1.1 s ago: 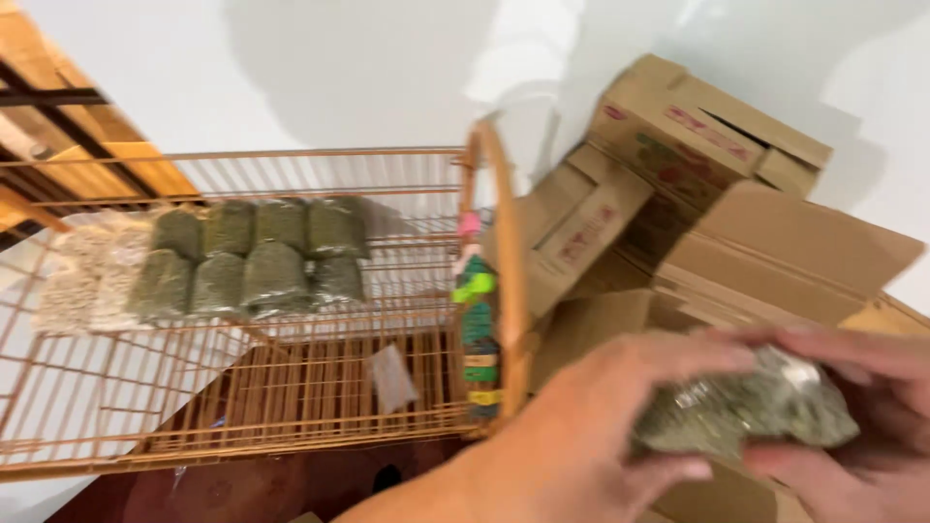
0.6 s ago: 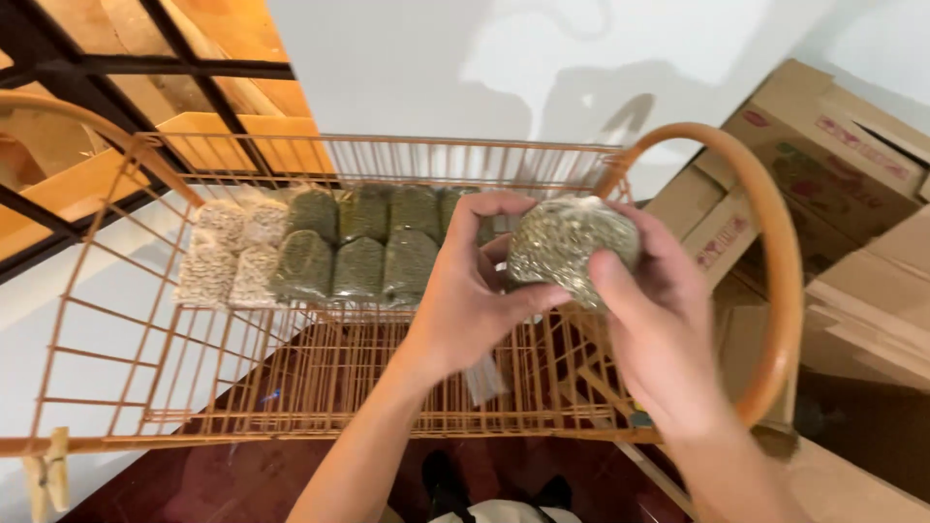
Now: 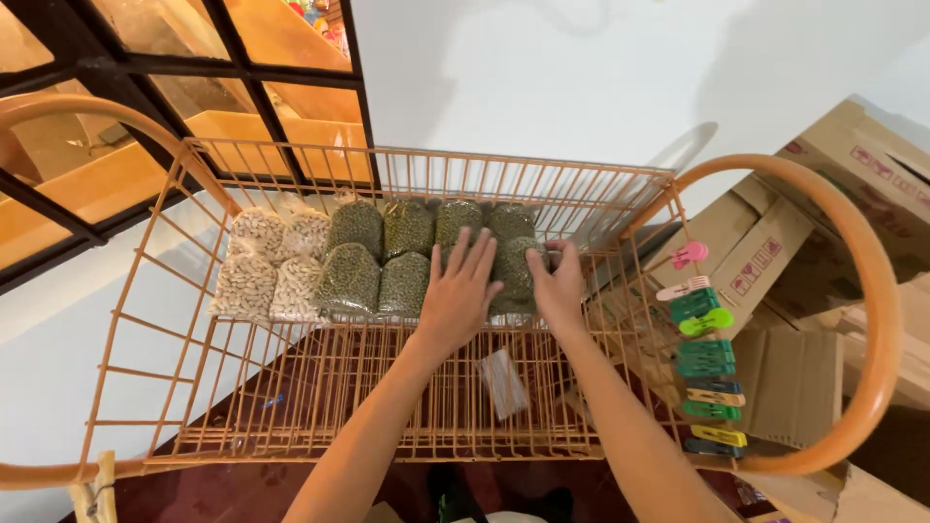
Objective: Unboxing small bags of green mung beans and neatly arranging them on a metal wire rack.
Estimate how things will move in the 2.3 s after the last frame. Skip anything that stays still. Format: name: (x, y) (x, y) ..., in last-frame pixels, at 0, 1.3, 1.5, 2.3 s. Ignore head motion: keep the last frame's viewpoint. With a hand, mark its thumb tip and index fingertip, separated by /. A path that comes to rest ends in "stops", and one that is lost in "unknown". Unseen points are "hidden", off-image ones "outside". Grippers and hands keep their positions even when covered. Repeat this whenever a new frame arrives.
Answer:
left hand: (500, 282)/(491, 239) (511, 276)/(515, 230) (594, 298)/(631, 243) (871, 462)/(882, 447)
right hand: (532, 251)/(547, 245) (549, 302)/(553, 251) (713, 447)/(718, 386) (875, 454)/(857, 433)

